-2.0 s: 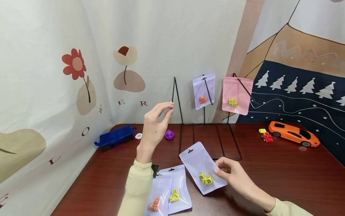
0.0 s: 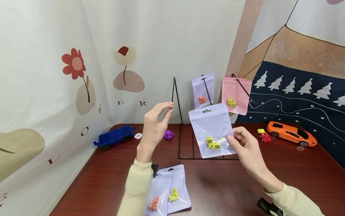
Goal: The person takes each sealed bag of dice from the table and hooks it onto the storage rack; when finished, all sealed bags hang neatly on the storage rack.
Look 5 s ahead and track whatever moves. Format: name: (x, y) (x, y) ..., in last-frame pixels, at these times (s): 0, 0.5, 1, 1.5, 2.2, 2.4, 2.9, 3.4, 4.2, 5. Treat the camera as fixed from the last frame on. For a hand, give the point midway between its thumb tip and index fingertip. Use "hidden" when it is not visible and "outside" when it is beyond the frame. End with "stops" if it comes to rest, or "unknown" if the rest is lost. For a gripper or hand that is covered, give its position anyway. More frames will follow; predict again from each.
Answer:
lavender bag of yellow dice: (212, 130) (214, 125) (216, 123) (215, 123) (213, 119) (212, 117) (212, 114) (211, 109) (209, 103) (207, 101)
right hand: (223, 135) (225, 131) (226, 129) (225, 128) (223, 124) (222, 123) (221, 119) (219, 114) (216, 108) (214, 106)

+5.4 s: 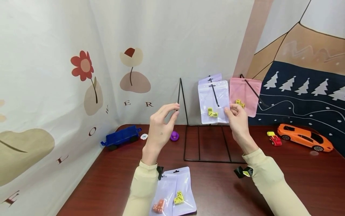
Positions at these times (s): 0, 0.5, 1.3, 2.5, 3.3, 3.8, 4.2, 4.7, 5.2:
lavender bag of yellow dice: (214, 103) (214, 100) (212, 97) (211, 94) stops
right hand: (221, 108) (219, 105) (218, 102) (222, 100) (240, 100) (244, 102) (246, 106) (253, 108) (261, 103)

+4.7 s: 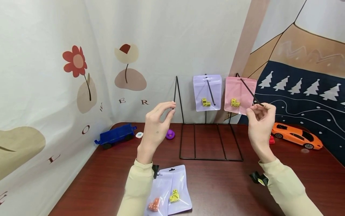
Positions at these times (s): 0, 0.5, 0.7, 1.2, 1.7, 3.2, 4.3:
left hand: (171, 109) (171, 109) (171, 109) (169, 107) (166, 111) (143, 191) (145, 198)
right hand: (249, 106) (257, 102) (255, 101) (253, 104) stops

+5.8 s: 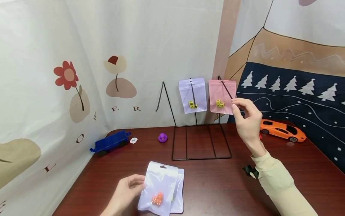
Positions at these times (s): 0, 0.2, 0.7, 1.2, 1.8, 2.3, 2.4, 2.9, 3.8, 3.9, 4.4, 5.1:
lavender bag of orange dice: (158, 188) (158, 187) (159, 176) (159, 154) (162, 136) (158, 129) (158, 127) (160, 123) (163, 112) (164, 111) (165, 107) (166, 103)
left hand: (141, 182) (141, 180) (143, 171) (141, 153) (143, 137) (140, 131) (141, 129) (143, 124) (148, 113) (148, 113) (150, 108) (151, 103)

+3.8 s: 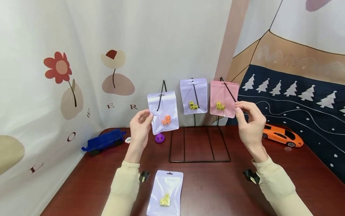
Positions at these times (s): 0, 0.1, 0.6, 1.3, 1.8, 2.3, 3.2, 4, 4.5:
lavender bag of orange dice: (163, 112) (164, 111) (164, 107) (165, 102) (165, 101) (163, 100) stops
left hand: (147, 113) (147, 112) (149, 107) (150, 102) (150, 102) (148, 102) (150, 109) (161, 139) (161, 170)

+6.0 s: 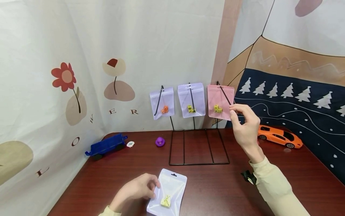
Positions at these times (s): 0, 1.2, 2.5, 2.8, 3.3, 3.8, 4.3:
lavender bag of yellow dice: (168, 194) (170, 171) (159, 136) (161, 137) (158, 135) (157, 130) (161, 120)
left hand: (151, 194) (154, 174) (142, 144) (143, 144) (140, 144) (140, 138) (147, 128)

